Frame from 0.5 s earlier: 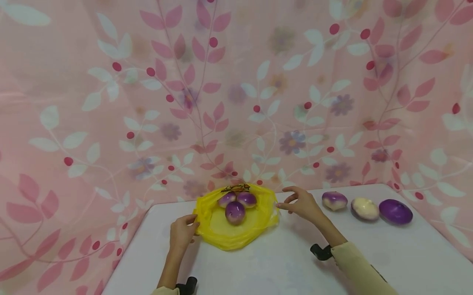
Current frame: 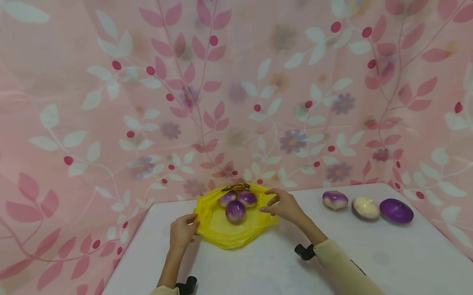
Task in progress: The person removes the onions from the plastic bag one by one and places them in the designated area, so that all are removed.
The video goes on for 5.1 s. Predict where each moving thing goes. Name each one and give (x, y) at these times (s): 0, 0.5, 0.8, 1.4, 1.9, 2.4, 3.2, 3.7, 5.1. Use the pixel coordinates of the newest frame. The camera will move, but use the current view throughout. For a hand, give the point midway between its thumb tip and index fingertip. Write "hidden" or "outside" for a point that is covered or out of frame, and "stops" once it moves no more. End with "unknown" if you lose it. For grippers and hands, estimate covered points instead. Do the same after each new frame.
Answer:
purple onion: (236, 212) (236, 212) (236, 212) (235, 212) (236, 212) (235, 212) (248, 207) (263, 202) (318, 208)
right hand: (262, 202) (249, 205) (243, 208) (235, 210) (232, 210) (233, 210) (245, 205) (262, 201) (317, 207)

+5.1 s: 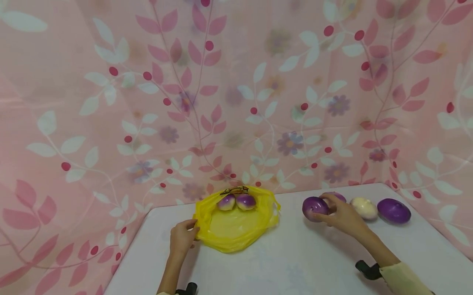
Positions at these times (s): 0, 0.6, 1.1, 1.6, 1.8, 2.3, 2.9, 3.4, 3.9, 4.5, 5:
purple onion: (316, 209) (332, 215) (338, 219) stops
right hand: (315, 208) (333, 213) (339, 215) (341, 214) (342, 213) (337, 211) (313, 208) (287, 202) (267, 201) (256, 200) (251, 199)

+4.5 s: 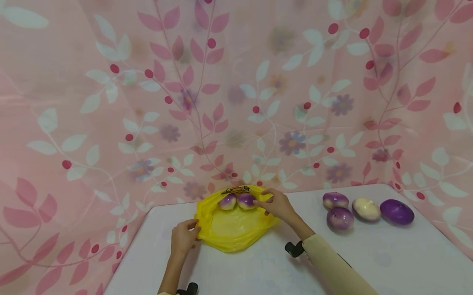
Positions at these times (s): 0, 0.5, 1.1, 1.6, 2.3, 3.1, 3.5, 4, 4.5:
purple and white onion: (247, 201) (247, 201) (246, 201) (247, 202) (248, 205) (256, 206) (268, 207) (290, 205) (318, 202)
right hand: (258, 200) (252, 198) (248, 200) (246, 201) (247, 204) (256, 205) (267, 206) (291, 205) (320, 203)

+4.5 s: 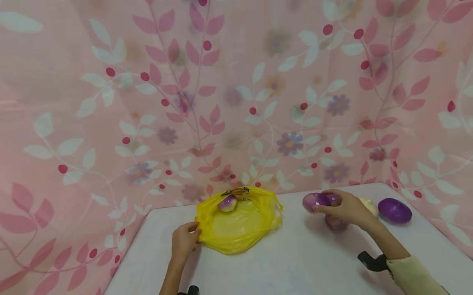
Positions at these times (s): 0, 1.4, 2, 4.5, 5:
purple and white onion: (316, 202) (343, 205) (366, 212) hidden (366, 229)
right hand: (318, 203) (350, 202) (375, 208) unknown

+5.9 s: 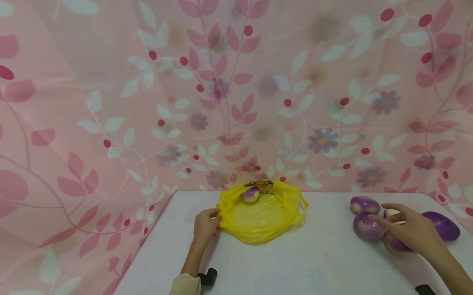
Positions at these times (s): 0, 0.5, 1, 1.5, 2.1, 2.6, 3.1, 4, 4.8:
right hand: (380, 211) (338, 207) (308, 201) (295, 199) (287, 200) (276, 197) (266, 195) (252, 192) (249, 190)

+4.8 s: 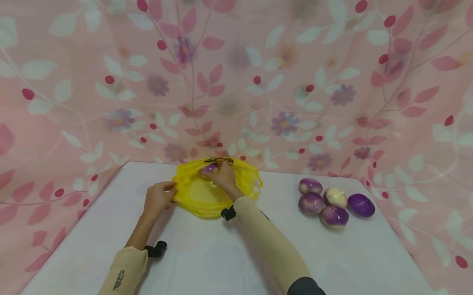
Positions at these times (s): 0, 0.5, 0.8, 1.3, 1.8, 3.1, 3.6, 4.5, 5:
purple and white onion: (210, 170) (210, 170) (209, 171) (210, 170) (210, 173) (226, 173) (245, 175) (282, 175) (300, 179)
right hand: (209, 168) (208, 168) (209, 168) (209, 168) (209, 170) (227, 173) (247, 176) (287, 176) (305, 181)

